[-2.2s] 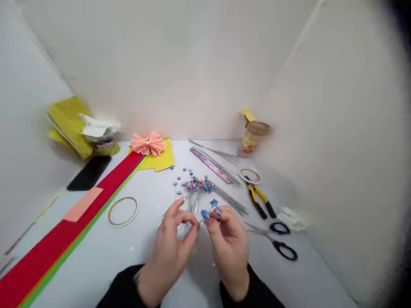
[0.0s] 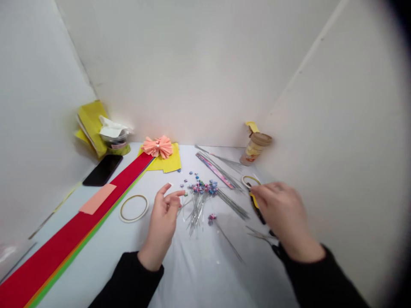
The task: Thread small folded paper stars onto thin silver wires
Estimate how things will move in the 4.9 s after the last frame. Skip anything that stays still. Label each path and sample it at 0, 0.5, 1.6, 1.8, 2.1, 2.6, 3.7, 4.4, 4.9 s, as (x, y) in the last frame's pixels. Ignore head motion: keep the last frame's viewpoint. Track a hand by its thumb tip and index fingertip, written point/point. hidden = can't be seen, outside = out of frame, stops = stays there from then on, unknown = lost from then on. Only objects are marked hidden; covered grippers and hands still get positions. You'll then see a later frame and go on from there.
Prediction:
bunch of blue paper stars on silver wires: (192, 189) (180, 190) (192, 183) (189, 182) (188, 184) (191, 183) (203, 197) (205, 198) (225, 167)
pink paper star on a silver wire: (215, 222) (215, 222) (216, 222) (222, 216) (239, 192) (222, 181) (209, 203) (209, 205) (225, 173)
left hand: (179, 195)/(172, 186) (179, 196)/(173, 189) (199, 207)/(185, 192) (196, 205)/(183, 191) (195, 205)/(183, 192) (197, 206)/(187, 195) (203, 214)/(190, 196) (201, 214)/(193, 195) (171, 193)/(155, 187)
right hand: (255, 194)/(250, 199) (268, 167)/(270, 180) (232, 243)/(231, 244) (246, 235)/(243, 241) (281, 188)/(277, 191) (235, 206)/(243, 213) (200, 219)/(198, 225) (196, 223)/(198, 229) (262, 158)/(256, 163)

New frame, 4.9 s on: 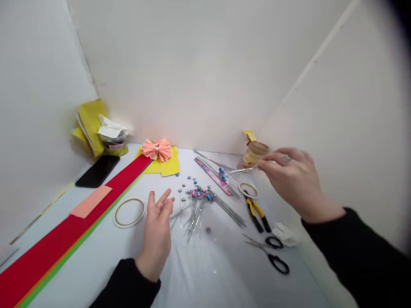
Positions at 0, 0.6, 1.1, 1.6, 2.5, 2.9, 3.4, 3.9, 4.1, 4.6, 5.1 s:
bunch of blue paper stars on silver wires: (226, 174) (193, 153) (179, 145) (179, 154) (185, 156) stops
pink paper star on a silver wire: (227, 180) (191, 154) (177, 143) (176, 155) (182, 154) stops
left hand: (171, 197)/(154, 190) (171, 201)/(154, 193) (174, 207)/(167, 202) (175, 206)/(172, 201) (204, 227)/(208, 231) (204, 229)/(208, 228) (203, 227)/(205, 223) (199, 218)/(199, 212) (195, 216)/(194, 211) (177, 206)/(173, 192) (183, 209)/(177, 191)
right hand: (262, 167)/(256, 172) (230, 156)/(230, 163) (185, 162)/(187, 161) (191, 161)/(194, 159) (216, 226)/(212, 223) (214, 227)/(211, 229) (215, 228)/(211, 228) (225, 214)/(223, 217) (233, 208)/(232, 210) (218, 218)/(216, 221) (217, 217)/(213, 220)

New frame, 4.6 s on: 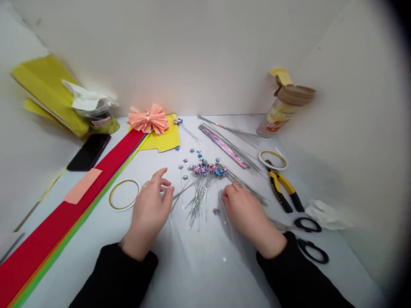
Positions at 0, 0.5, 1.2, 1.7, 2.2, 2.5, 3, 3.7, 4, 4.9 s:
pair of pink and blue paper stars on wires: hidden hidden (208, 180) (193, 172) (173, 180) (174, 172) (208, 188) (206, 207) (209, 200) (225, 205)
left hand: (172, 187)/(168, 171) (182, 189)/(173, 168) (198, 200)/(182, 179) (196, 195)/(183, 181) (196, 193)/(184, 182) (191, 193)/(172, 178) (212, 213)/(192, 187) (197, 206)/(173, 180) (195, 207)/(175, 181) (201, 218)/(209, 204)
right hand: (227, 196)/(225, 199) (223, 197)/(219, 201) (205, 198)/(208, 204) (216, 191)/(215, 191) (217, 194)/(221, 203) (229, 191)/(230, 195) (217, 199)/(215, 202) (203, 222)/(212, 226) (208, 210)/(213, 214) (226, 206)/(227, 211)

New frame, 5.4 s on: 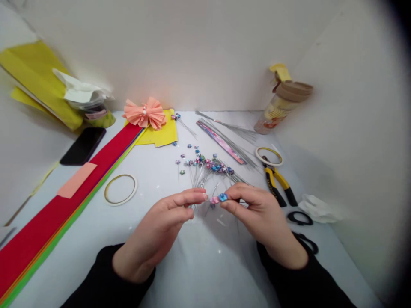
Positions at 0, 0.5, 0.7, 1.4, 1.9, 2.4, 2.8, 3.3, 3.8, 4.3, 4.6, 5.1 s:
pair of pink and blue paper stars on wires: (220, 198) (217, 198) (217, 195) (222, 186) (224, 180) (224, 178) (218, 200) (219, 206) (211, 215) (214, 206) (213, 202) (210, 199)
left hand: (196, 213)/(206, 200) (195, 210)/(208, 205) (189, 209)/(208, 201) (179, 202)/(206, 198) (176, 200)/(204, 194) (176, 205)/(198, 208) (194, 204)/(200, 205) (197, 208)/(200, 214) (194, 205)/(197, 207) (189, 201)/(181, 190) (186, 205)/(184, 191) (180, 212)/(183, 191)
right hand: (221, 201)/(222, 206) (220, 202)/(220, 208) (219, 203)/(222, 209) (221, 198)/(225, 205) (221, 193)/(226, 203) (223, 189)/(225, 199) (227, 199)/(222, 204) (217, 207)/(217, 213) (212, 217)/(211, 224) (217, 207)/(217, 216) (217, 205)/(218, 215) (216, 204)/(217, 215)

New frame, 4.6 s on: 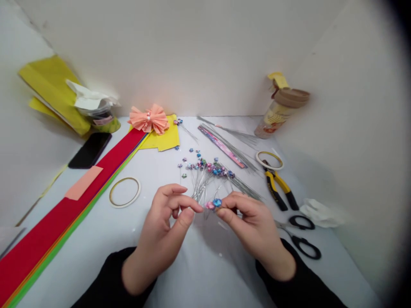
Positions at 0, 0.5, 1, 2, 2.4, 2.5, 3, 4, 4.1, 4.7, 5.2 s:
pair of pink and blue paper stars on wires: (215, 204) (212, 202) (210, 202) (209, 206) (210, 206) (209, 205) (212, 200) (218, 193) (226, 189) (233, 181) (232, 195)
lavender paper star on a silver wire: hidden hidden hidden (185, 160) (185, 160) (185, 160) (185, 160) (185, 160) (185, 160) (185, 158) (196, 191)
left hand: (188, 207)/(186, 193) (183, 214)/(186, 193) (190, 213)/(192, 188) (198, 206)/(179, 180) (194, 206)/(182, 183) (192, 206)/(188, 191) (196, 201)/(170, 175) (187, 191)/(165, 170) (177, 184)/(165, 170) (188, 154)/(186, 154) (201, 192)/(198, 187)
right hand: (218, 208)/(219, 217) (217, 206)/(218, 217) (215, 210)/(219, 220) (217, 207)/(216, 213) (217, 208)/(217, 216) (217, 209)/(217, 216) (219, 204)/(218, 212) (223, 199)/(224, 208) (227, 197)/(228, 205) (238, 188)/(233, 191) (232, 199)/(227, 202)

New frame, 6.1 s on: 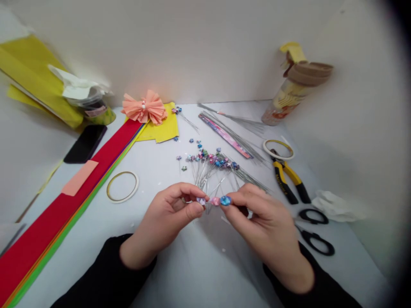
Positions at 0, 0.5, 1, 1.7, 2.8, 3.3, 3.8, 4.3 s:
pair of pink and blue paper stars on wires: (221, 201) (217, 203) (216, 203) (215, 203) (211, 204) (211, 204) (211, 206) (216, 201)

